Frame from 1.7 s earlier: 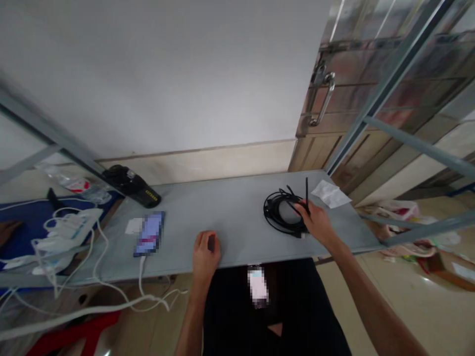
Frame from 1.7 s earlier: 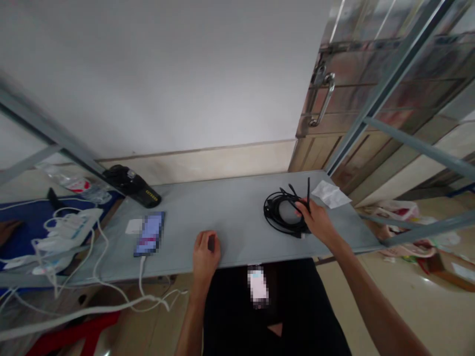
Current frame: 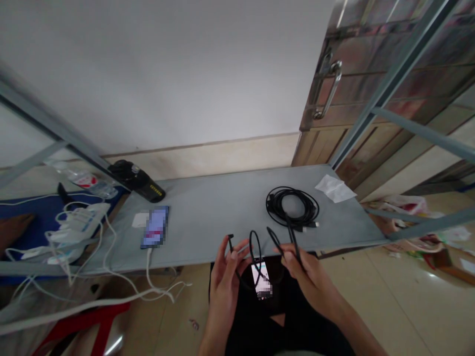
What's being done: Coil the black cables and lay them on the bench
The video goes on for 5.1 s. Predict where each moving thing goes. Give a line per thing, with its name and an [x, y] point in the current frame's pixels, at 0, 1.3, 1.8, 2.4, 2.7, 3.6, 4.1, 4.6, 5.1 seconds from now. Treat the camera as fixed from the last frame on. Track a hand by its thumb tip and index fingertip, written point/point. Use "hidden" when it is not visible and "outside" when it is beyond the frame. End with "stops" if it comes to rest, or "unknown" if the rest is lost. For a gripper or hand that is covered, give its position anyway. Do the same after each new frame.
thin black cable: [261, 257] [289, 236] [250, 235] [221, 216] [224, 216] [226, 203] [225, 204] [224, 207] [227, 208]
black cable: hidden hidden hidden hidden hidden hidden [292, 203] [308, 202] [289, 255]
left hand: [234, 253]/[230, 236] [197, 246]/[194, 236] [236, 239]/[239, 230] [212, 215]/[200, 208] [218, 225]/[206, 210] [235, 218]/[235, 213] [232, 220]/[233, 216] [237, 225]/[236, 219] [295, 290]/[295, 269]
right hand: [286, 255]/[275, 251] [411, 230]/[387, 234] [241, 250]/[240, 246] [273, 223]/[272, 216] [282, 223]/[285, 212] [287, 219]/[285, 213] [292, 216]/[292, 215] [330, 209]/[322, 215] [286, 267]/[290, 274]

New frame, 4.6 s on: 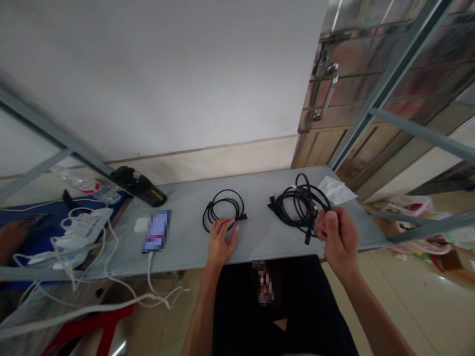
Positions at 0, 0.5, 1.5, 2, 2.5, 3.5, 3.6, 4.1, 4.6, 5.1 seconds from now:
black cable: [306, 206] [289, 259] [290, 255] [296, 261] [278, 256] [301, 269] [308, 269] [282, 229] [219, 216] [220, 217]
left hand: [237, 229]/[236, 223] [294, 296]/[294, 273] [245, 265]/[246, 261] [160, 262]/[171, 255] [199, 259]/[208, 252] [230, 229]/[227, 220] [224, 232]/[223, 228] [226, 237]/[222, 231] [210, 238]/[199, 223] [219, 237]/[222, 229]
right hand: [328, 213]/[320, 219] [285, 271]/[290, 279] [349, 249]/[331, 253] unknown

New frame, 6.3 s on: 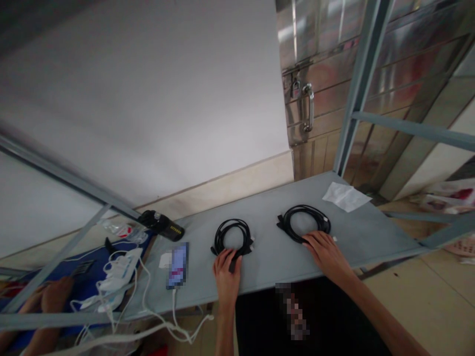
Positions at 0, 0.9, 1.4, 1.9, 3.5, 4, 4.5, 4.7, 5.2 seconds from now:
black cable: [305, 224] [313, 219] [350, 230] [303, 290] [301, 272] [291, 276] [275, 302] [271, 292] [230, 238]
left hand: [240, 257]/[236, 251] [237, 258]/[236, 253] [237, 258]/[232, 251] [290, 309]/[290, 289] [170, 305]/[172, 294] [221, 298]/[218, 285] [255, 299]/[263, 285] [261, 290]/[264, 279] [214, 238]/[215, 244]
right hand: [306, 244]/[301, 239] [321, 235]/[321, 232] [359, 243]/[355, 250] [316, 331]/[304, 298] unknown

